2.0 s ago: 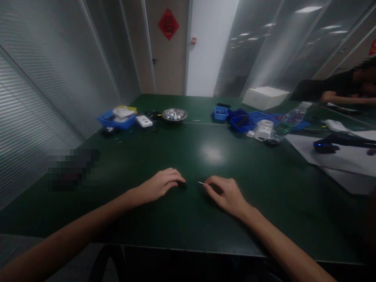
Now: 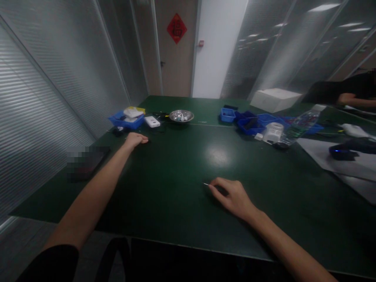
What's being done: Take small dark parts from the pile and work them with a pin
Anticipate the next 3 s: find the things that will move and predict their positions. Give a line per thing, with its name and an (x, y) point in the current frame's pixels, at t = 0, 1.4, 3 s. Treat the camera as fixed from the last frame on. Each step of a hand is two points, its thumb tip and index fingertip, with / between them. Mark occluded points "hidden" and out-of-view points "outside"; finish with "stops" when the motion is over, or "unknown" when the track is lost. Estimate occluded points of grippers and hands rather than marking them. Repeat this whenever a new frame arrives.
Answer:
small dark plastic part: (147, 141) (198, 185) (199, 187)
left hand: (148, 141)/(148, 139) (201, 190)/(204, 188) (198, 192)/(205, 190)

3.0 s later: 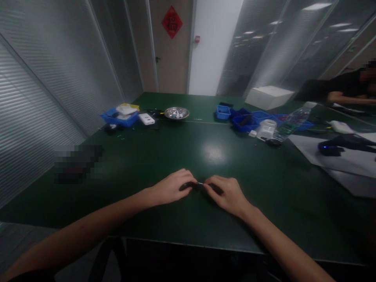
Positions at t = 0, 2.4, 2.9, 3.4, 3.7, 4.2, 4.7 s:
small dark plastic part: (193, 185) hidden hidden (151, 142) (186, 173) (194, 185) (194, 185)
left hand: (192, 190)/(199, 188) (145, 134)/(145, 133) (148, 137)/(146, 136) (152, 141)/(151, 140) (185, 173)/(185, 172) (195, 190)/(200, 184) (196, 190)/(200, 184)

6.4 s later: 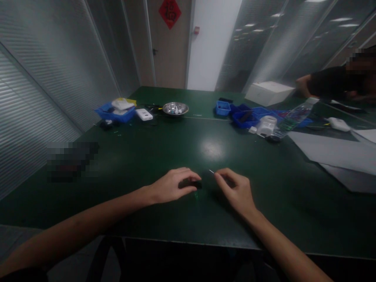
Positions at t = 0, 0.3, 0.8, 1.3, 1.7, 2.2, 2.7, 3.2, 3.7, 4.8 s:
small dark plastic part: (196, 185) (191, 184) (144, 138) (143, 139) (144, 139) (144, 138) (144, 139) (142, 137) (186, 172) (186, 180)
thin metal pin: (212, 172) (213, 170) (207, 160) (210, 162) (209, 162) (210, 162) (209, 162) (209, 162) (198, 176) (200, 175)
left hand: (195, 192)/(202, 183) (186, 187)/(197, 182) (143, 139)/(145, 132) (138, 139)/(138, 139) (138, 135)/(138, 134) (142, 138)/(143, 137) (141, 141)/(144, 139) (144, 139)/(145, 137) (184, 173)/(187, 171) (185, 184)/(191, 183)
right hand: (217, 176)/(216, 180) (218, 174)/(217, 178) (211, 163)/(210, 165) (214, 164)/(212, 166) (214, 164)/(212, 166) (214, 164)/(212, 166) (213, 164)/(212, 166) (213, 164)/(212, 167) (204, 177)/(203, 177) (205, 177)/(205, 178)

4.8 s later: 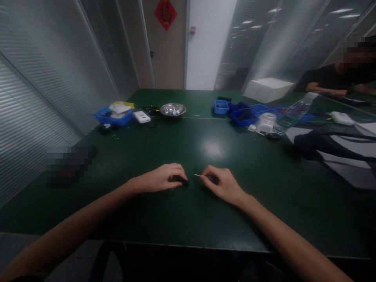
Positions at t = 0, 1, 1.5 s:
small dark plastic part: (183, 182) (137, 139) hidden
left hand: (182, 186)/(189, 184) (137, 142)/(136, 138) (136, 144)/(137, 141)

